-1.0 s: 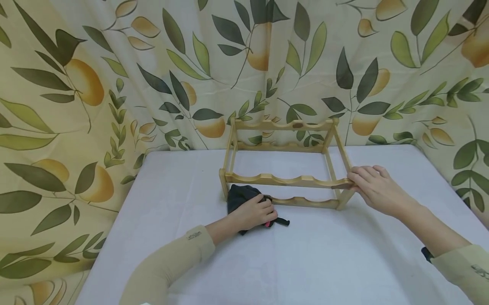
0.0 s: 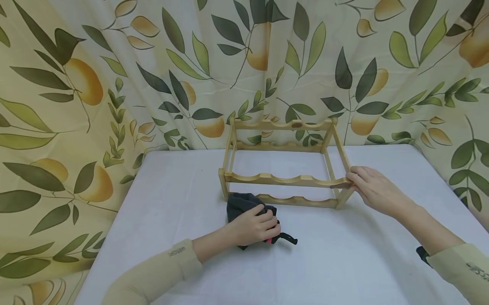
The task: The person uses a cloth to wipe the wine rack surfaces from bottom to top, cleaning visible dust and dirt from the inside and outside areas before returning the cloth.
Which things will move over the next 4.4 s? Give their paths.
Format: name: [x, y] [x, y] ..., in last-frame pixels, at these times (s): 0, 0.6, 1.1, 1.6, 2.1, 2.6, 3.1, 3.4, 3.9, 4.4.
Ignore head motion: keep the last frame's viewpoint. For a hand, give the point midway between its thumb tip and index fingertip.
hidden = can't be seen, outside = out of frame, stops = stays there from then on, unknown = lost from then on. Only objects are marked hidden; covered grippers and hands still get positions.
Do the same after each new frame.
dark cleaning cloth: [250, 218] [259, 222] [266, 220] [274, 218] [290, 213] [299, 204] [299, 202] [299, 201] [299, 201] [294, 208]
wooden wine rack: [285, 163] [270, 167] [264, 169] stops
left hand: [283, 225] [295, 232] [302, 230] [310, 226] [328, 218] [338, 207] [339, 205] [340, 205] [338, 204] [335, 212]
right hand: [356, 183] [341, 190] [333, 192] [340, 175] [332, 165] stops

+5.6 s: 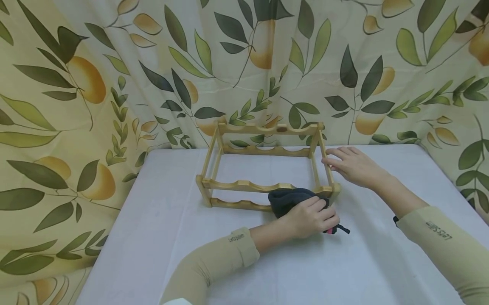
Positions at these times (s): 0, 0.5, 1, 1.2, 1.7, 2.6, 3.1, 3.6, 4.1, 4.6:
dark cleaning cloth: [300, 208] [300, 211] [300, 211] [303, 205] [299, 209] [251, 180] [240, 151] [252, 140] [262, 140] [263, 143]
wooden wine rack: [267, 168] [267, 168] [267, 168] [267, 168] [267, 168] [267, 168] [265, 168] [265, 170] [263, 178] [262, 180]
left hand: [343, 214] [342, 214] [343, 214] [346, 211] [341, 213] [297, 177] [284, 145] [292, 140] [300, 149] [293, 151]
right hand: [333, 166] [334, 166] [336, 167] [333, 166] [333, 165] [327, 178] [314, 190] [313, 194] [314, 205] [315, 208]

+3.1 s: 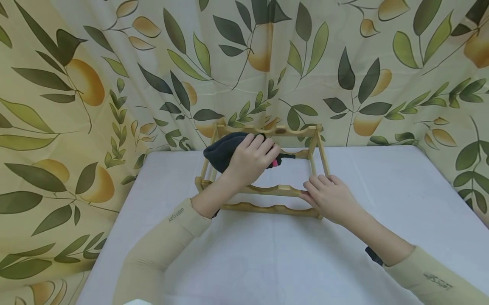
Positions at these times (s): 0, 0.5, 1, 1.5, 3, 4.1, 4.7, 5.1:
dark cleaning cloth: [239, 152] [251, 142] [261, 142] [262, 145] [260, 145] [262, 148] [266, 151] [269, 151]
wooden wine rack: [264, 169] [264, 172] [262, 180] stops
left hand: [282, 146] [291, 142] [299, 150] [292, 152] [292, 149] [295, 159] [297, 165] [298, 166]
right hand: [313, 192] [311, 195] [313, 206] stops

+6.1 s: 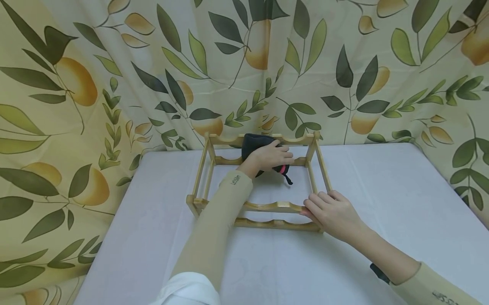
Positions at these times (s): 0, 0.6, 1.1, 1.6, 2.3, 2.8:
dark cleaning cloth: [263, 153] [265, 143] [239, 132] [177, 158] [145, 224] [151, 238]
left hand: [292, 167] [294, 152] [278, 127] [210, 139] [162, 199] [166, 219]

